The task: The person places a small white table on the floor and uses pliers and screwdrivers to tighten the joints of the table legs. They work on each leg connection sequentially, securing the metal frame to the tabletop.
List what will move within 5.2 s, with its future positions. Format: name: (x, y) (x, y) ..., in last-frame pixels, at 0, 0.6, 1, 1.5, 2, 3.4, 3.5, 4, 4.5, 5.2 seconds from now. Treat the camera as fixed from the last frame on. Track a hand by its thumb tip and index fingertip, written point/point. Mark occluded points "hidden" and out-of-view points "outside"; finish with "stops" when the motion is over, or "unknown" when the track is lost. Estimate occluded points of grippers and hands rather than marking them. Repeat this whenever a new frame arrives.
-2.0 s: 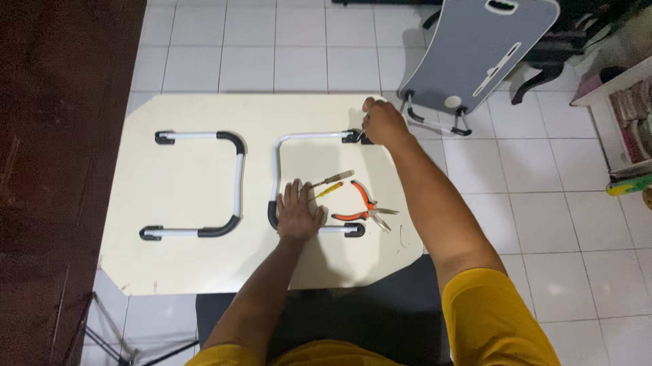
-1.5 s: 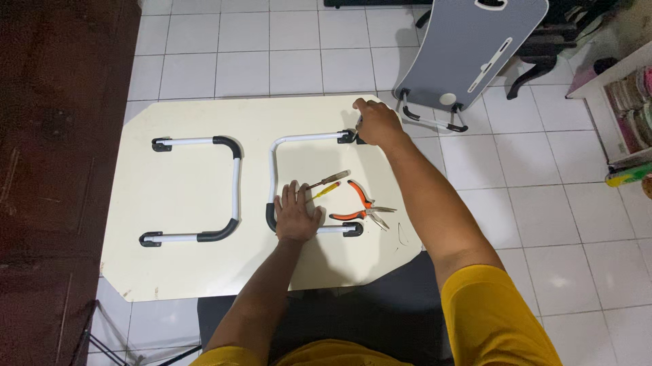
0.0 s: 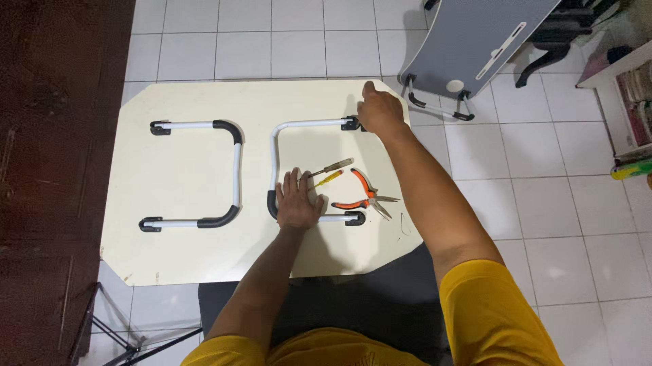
blue-handled screwdriver: hidden (365, 119) (368, 121) (368, 126) (354, 118) (353, 120) (354, 119) (351, 126) (353, 146) (361, 109)
right hand: (363, 105)/(371, 92) (369, 103)/(381, 96) (374, 118)/(386, 116) (373, 139)/(369, 135) (356, 129)/(361, 127) (358, 130)/(362, 125) (359, 129)/(363, 126) (350, 141)/(354, 137) (358, 156)/(359, 145) (358, 103)/(370, 99)

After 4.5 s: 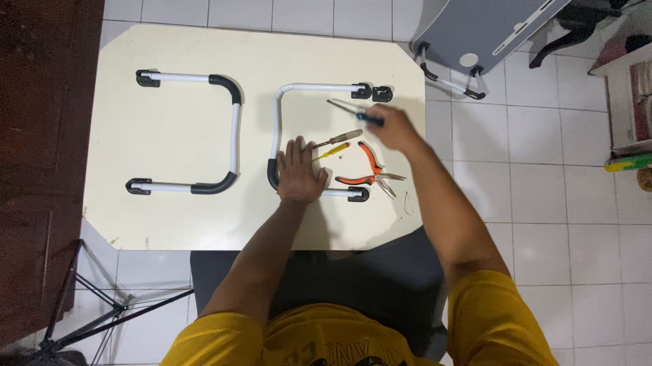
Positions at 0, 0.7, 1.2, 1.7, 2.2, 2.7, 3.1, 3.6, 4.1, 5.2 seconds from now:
blue-handled screwdriver: (361, 116) (374, 76) (368, 71) (366, 64) hidden hidden hidden (376, 83) (373, 80) (374, 72)
right hand: (365, 128)/(367, 116) (371, 69)/(385, 65) (360, 73)/(372, 65) (357, 69)/(367, 62) (364, 58)/(381, 63) (369, 59)/(384, 66) (362, 64)/(380, 57) (379, 64)/(396, 62) (379, 60)/(393, 65) (369, 71)/(376, 60)

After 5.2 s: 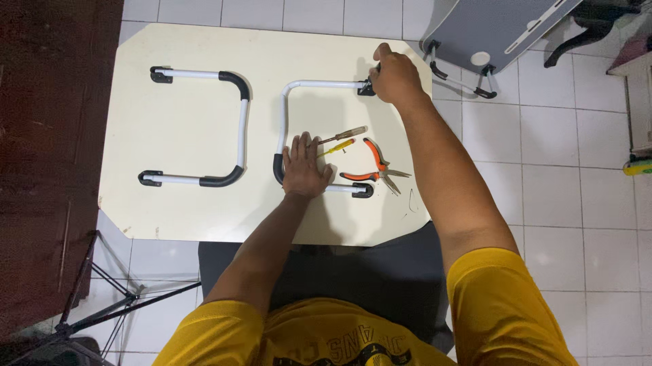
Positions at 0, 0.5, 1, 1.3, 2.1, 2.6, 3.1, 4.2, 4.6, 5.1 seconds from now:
left hand: (329, 167)/(314, 136) (330, 167)/(315, 136) (330, 166)/(314, 136) (330, 166)/(315, 136) (331, 168)/(315, 139) (330, 168)/(315, 138) (331, 168)/(316, 138) (367, 93)/(378, 70) (367, 80)/(359, 77) (374, 95)/(374, 76)
right hand: (371, 69)/(379, 57) (374, 66)/(381, 58) (368, 70)/(378, 53) (365, 68)/(376, 64) (381, 62)/(396, 64) (378, 65)/(387, 58) (374, 70)/(378, 59) (377, 86)/(377, 69) (364, 79)/(379, 78) (372, 82)/(372, 69)

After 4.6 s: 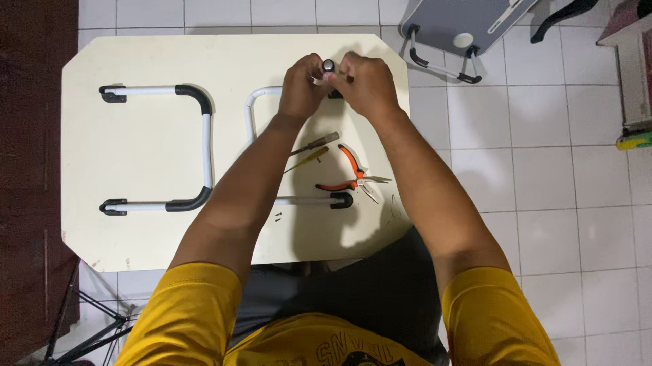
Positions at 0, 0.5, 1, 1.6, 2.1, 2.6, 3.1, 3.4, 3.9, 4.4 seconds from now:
blue-handled screwdriver: (329, 67) (336, 72) (339, 75) (347, 87) (342, 86) (341, 87) (343, 90) (358, 92) (354, 77) (360, 80)
left hand: (333, 75)/(324, 73) (342, 92)/(340, 72) (342, 87)/(339, 68) (345, 96)/(334, 82) (322, 104)/(322, 89) (323, 102)/(323, 93) (320, 100)/(321, 95) (322, 100)/(314, 96) (317, 142)/(310, 140) (307, 135)/(284, 110)
right hand: (328, 75)/(345, 73) (337, 80)/(335, 66) (339, 85)/(337, 74) (335, 87)/(347, 69) (349, 94)/(343, 74) (339, 91)/(343, 82) (352, 99)/(345, 91) (361, 95)/(361, 85) (355, 72)/(362, 70) (356, 72)/(365, 73)

